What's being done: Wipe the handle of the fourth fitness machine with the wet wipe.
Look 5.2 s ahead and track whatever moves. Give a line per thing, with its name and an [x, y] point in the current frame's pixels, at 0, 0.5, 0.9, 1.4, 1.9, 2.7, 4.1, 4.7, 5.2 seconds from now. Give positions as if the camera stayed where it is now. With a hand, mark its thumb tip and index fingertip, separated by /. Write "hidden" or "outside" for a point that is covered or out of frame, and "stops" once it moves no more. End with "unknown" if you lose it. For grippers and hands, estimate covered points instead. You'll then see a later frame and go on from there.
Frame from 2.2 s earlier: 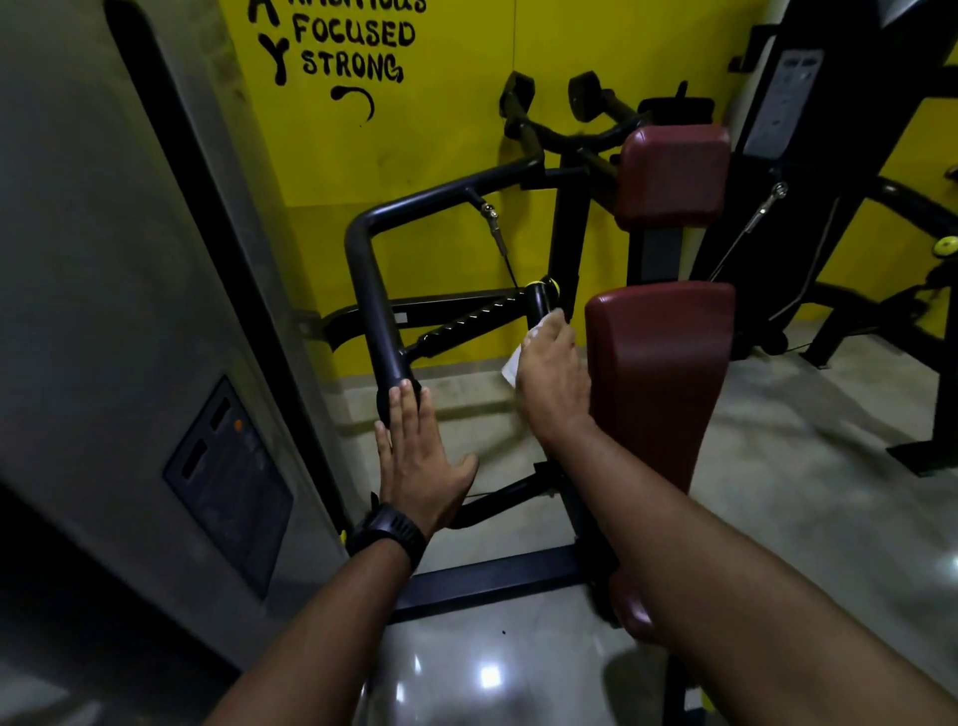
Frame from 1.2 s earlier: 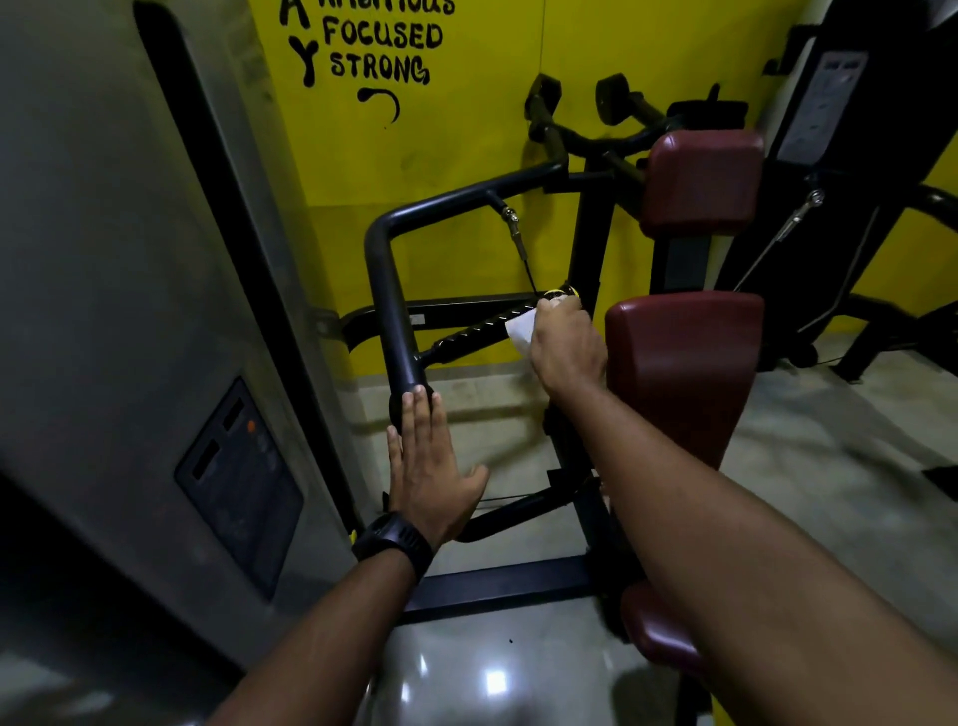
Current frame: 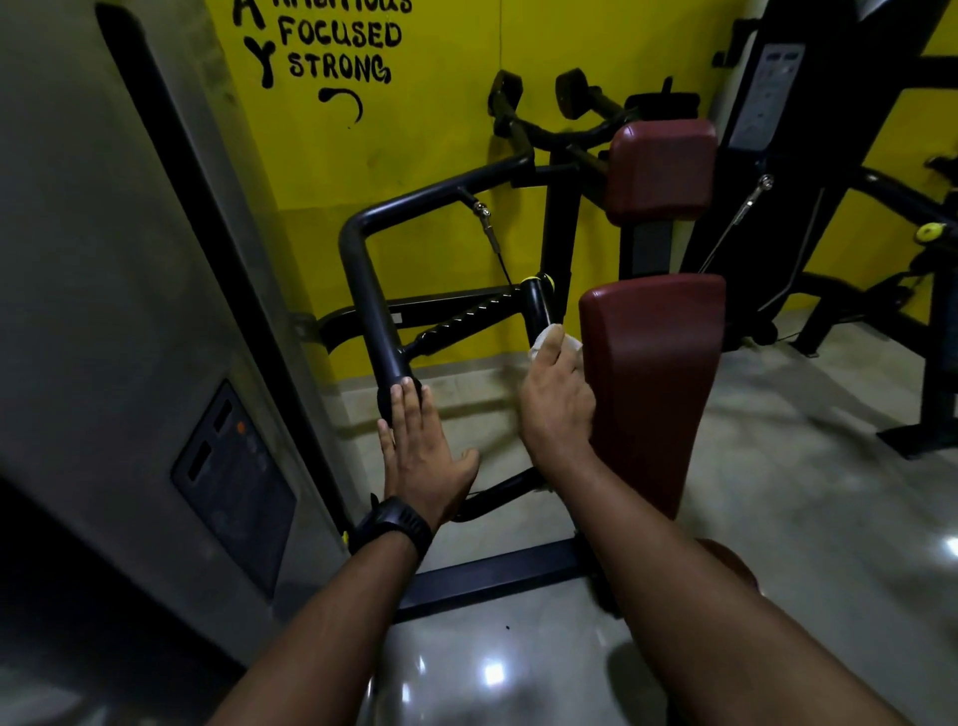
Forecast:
white wet wipe: [548, 338] [530, 372] [545, 356] [512, 339] [548, 272] [521, 365] [547, 360] [485, 307] [423, 302]
left hand: [470, 449]/[420, 382] [469, 450]/[420, 384] [471, 449]/[420, 384] [467, 449]/[421, 382] [468, 448]/[418, 381] [469, 454]/[418, 390] [469, 454]/[420, 389] [456, 431]/[407, 369] [424, 371]/[388, 324]
right hand: [537, 374]/[566, 334] [535, 363]/[565, 346] [535, 376]/[566, 346] [530, 318]/[553, 311] [528, 331]/[542, 274] [533, 347]/[560, 333] [535, 371]/[563, 357] [485, 367]/[487, 320] [417, 354]/[422, 311]

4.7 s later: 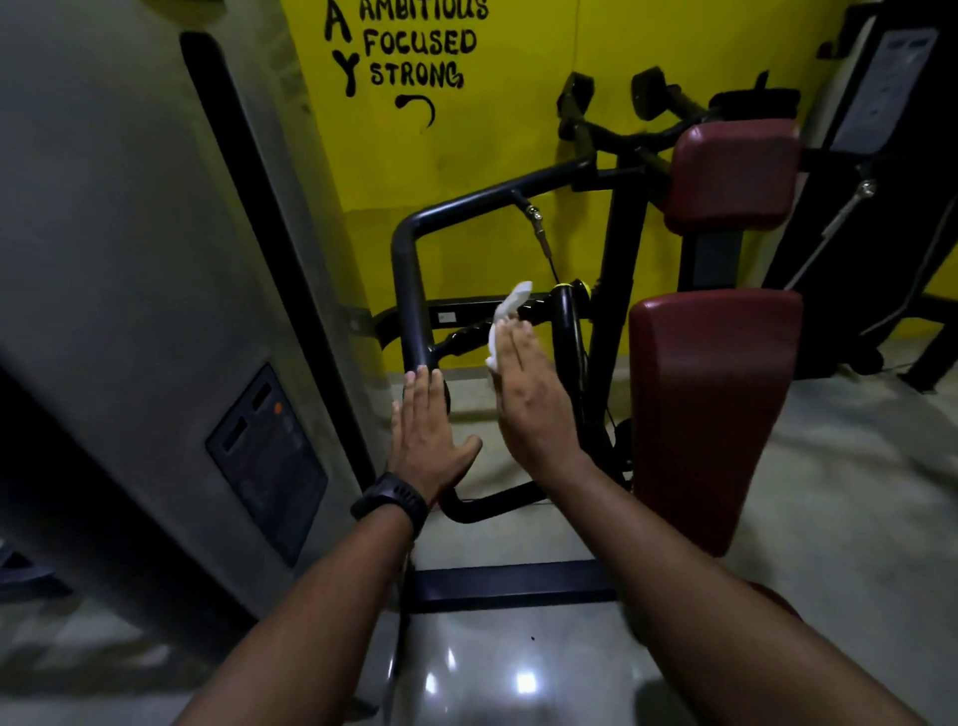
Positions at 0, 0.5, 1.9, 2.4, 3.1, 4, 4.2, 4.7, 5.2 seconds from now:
white wet wipe: [507, 311] [454, 303] [457, 336] [466, 311] [465, 342] [465, 337] [473, 335] [470, 340] [456, 349]
left hand: [473, 432]/[430, 367] [449, 370]/[420, 322] stops
right hand: [503, 371]/[509, 324] [444, 354]/[453, 312] [460, 343]/[462, 322] [469, 363]/[462, 313] [458, 349]/[479, 316] [462, 344]/[479, 327] [478, 316]/[499, 310] [472, 333]/[489, 316] [456, 330]/[474, 329]

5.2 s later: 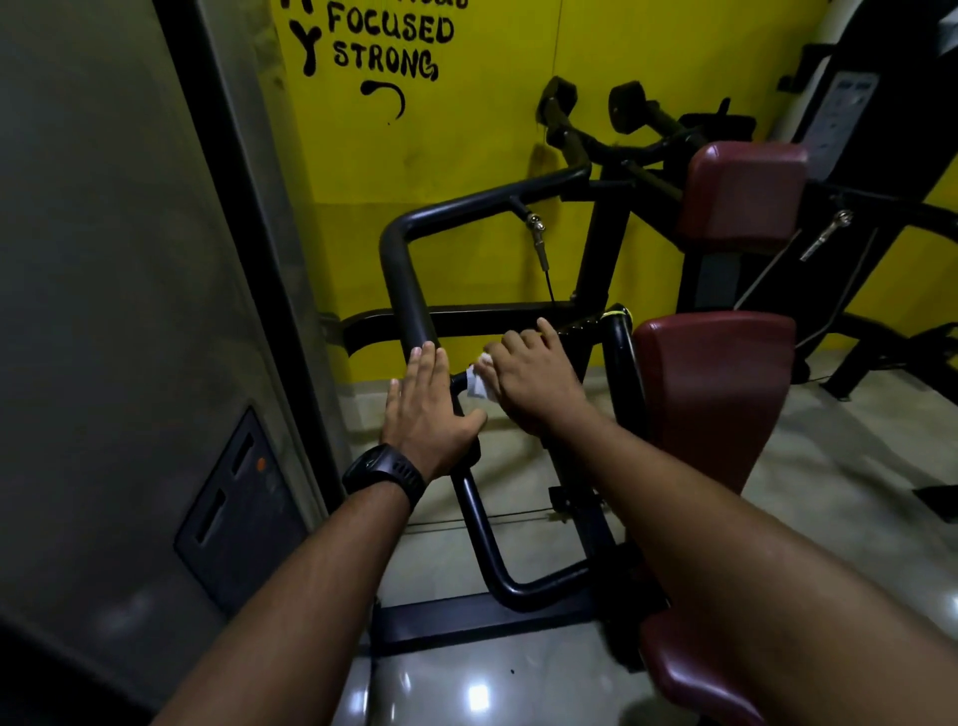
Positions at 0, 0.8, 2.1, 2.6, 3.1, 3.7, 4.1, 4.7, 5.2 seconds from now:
white wet wipe: [477, 380] [490, 378] [535, 329] [505, 355] [530, 349] [545, 343] [543, 344] [535, 364] hidden
left hand: [479, 405]/[436, 343] [477, 403]/[438, 344] [477, 404]/[438, 343] [479, 406]/[440, 344] [476, 406]/[439, 344] [486, 403]/[456, 343] stops
right hand: [483, 360]/[495, 356] [496, 378]/[505, 342] [529, 385]/[550, 325] [525, 346]/[537, 345] [541, 339]/[569, 345] [553, 334]/[569, 328] [559, 331]/[570, 321] [548, 373]/[554, 318] [531, 380]/[520, 335]

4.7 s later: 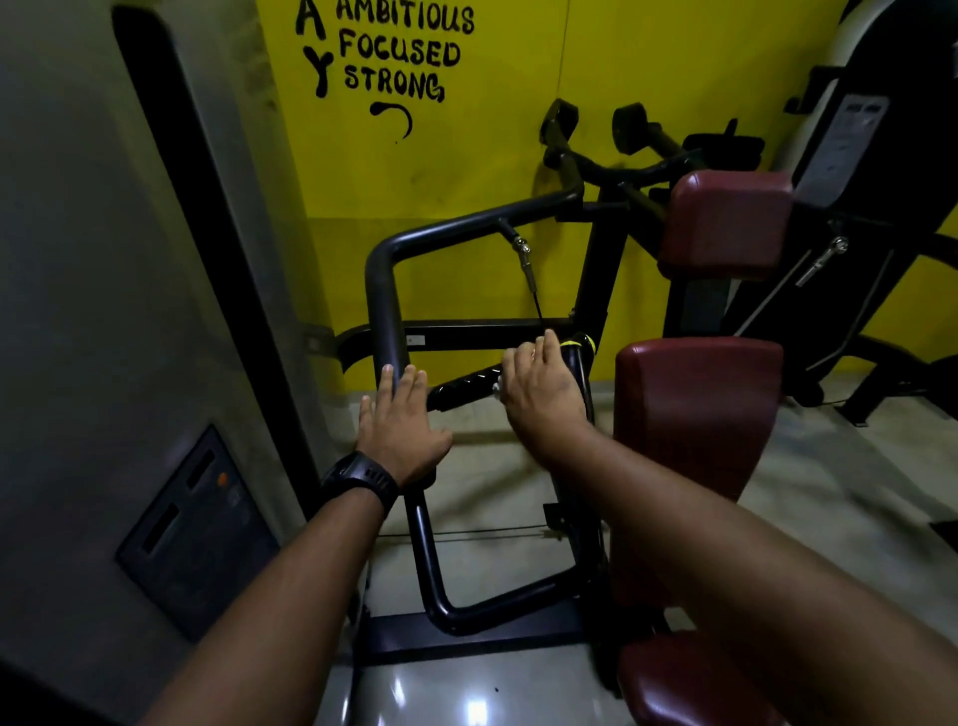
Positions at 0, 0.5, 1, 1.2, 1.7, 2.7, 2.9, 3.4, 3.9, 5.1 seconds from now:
white wet wipe: [498, 389] hidden hidden hidden [550, 341] [553, 344] [552, 335] hidden hidden [545, 371]
left hand: [443, 427]/[419, 366] [439, 426]/[417, 366] [441, 427]/[420, 367] [448, 425]/[424, 362] [485, 421]/[461, 356] [480, 417]/[456, 354] [476, 416]/[453, 353] [479, 417]/[457, 356] [477, 418]/[451, 355] [460, 418]/[432, 365]
right hand: [511, 398]/[518, 345] [494, 405]/[486, 360] [479, 403]/[475, 349] [497, 379]/[491, 356] [599, 360]/[553, 316] [572, 358]/[549, 332] [551, 334]/[545, 347] [532, 354]/[533, 352] [485, 378]/[507, 353] [520, 365]/[540, 363]

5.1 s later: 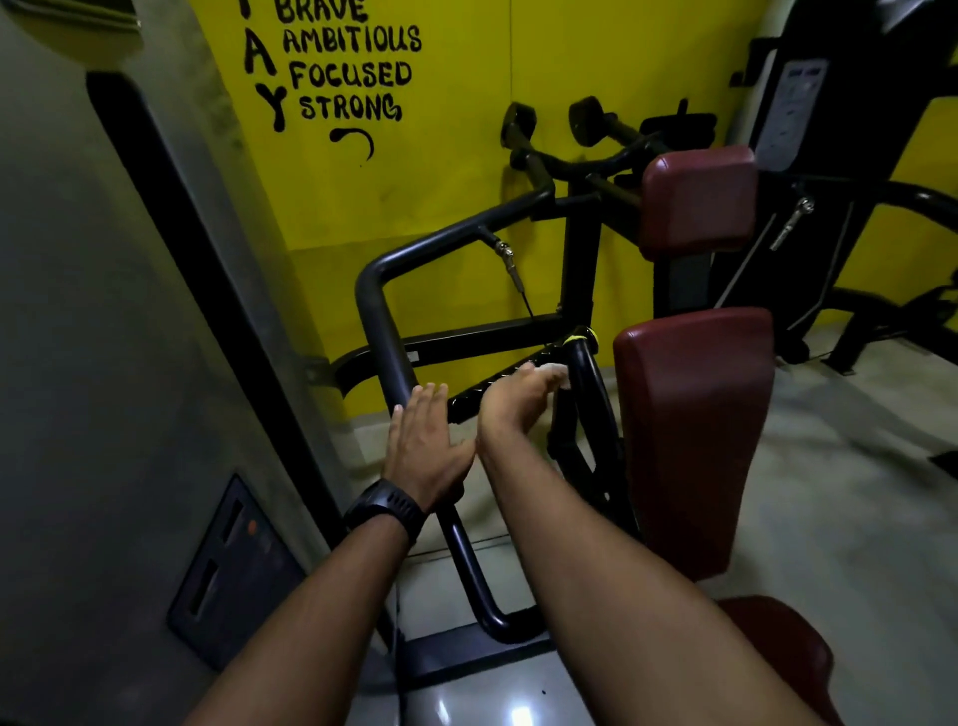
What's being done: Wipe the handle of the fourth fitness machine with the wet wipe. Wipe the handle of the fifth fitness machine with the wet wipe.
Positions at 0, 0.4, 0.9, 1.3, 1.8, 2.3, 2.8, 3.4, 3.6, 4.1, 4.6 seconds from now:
white wet wipe: [552, 370] [558, 358] [552, 355] [544, 326] [477, 366] [450, 404] [407, 455] outside outside hidden hidden
left hand: [479, 428]/[440, 381] [467, 435]/[447, 380] [470, 430]/[444, 379] [467, 442]/[435, 381] [459, 452]/[424, 390] [446, 420]/[453, 416] [419, 489]/[420, 477] outside outside unknown
right hand: [528, 367]/[546, 363] [535, 353]/[569, 350] [507, 366]/[552, 339] [506, 362]/[537, 345] [464, 390]/[474, 367] [466, 433]/[461, 387] [460, 494]/[425, 470] outside/[194, 721] outside unknown

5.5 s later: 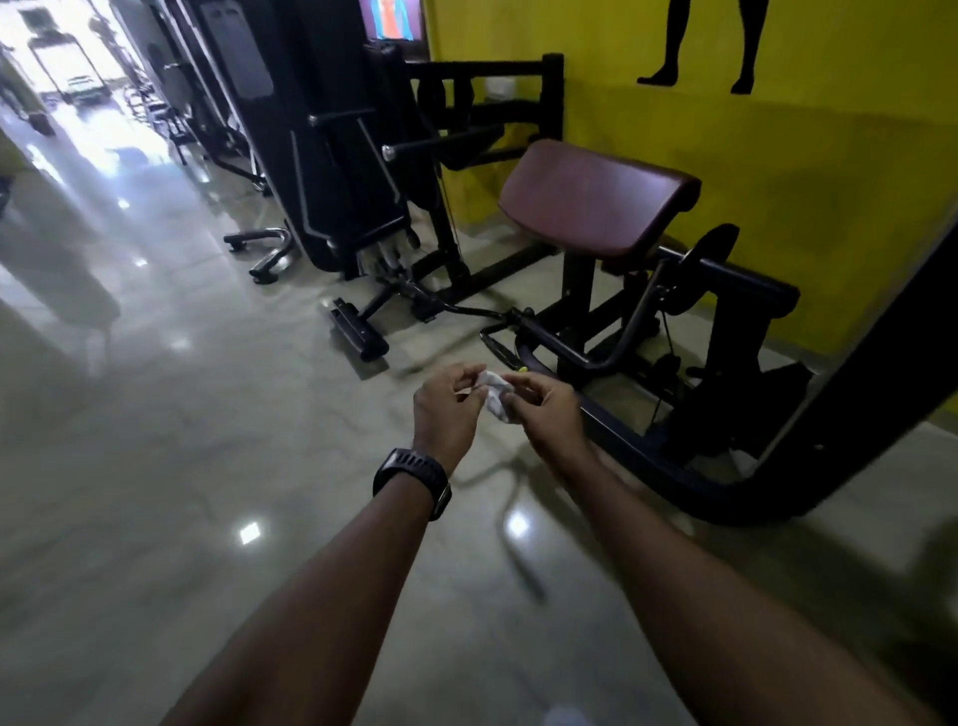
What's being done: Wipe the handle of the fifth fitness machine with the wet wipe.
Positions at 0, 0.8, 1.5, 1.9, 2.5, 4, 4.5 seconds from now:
white wet wipe: [495, 394] [497, 329] [490, 338] [494, 340] [498, 341] [499, 344] [506, 342]
left hand: [481, 388]/[479, 363] [475, 332]/[484, 317] [474, 356]/[495, 329] [468, 360]/[496, 331] stops
right hand: [507, 400]/[501, 380] [503, 336]/[504, 328] [486, 342]/[502, 343] [484, 334]/[506, 350] [493, 326]/[505, 355] [491, 337]/[507, 356] [475, 348]/[503, 345]

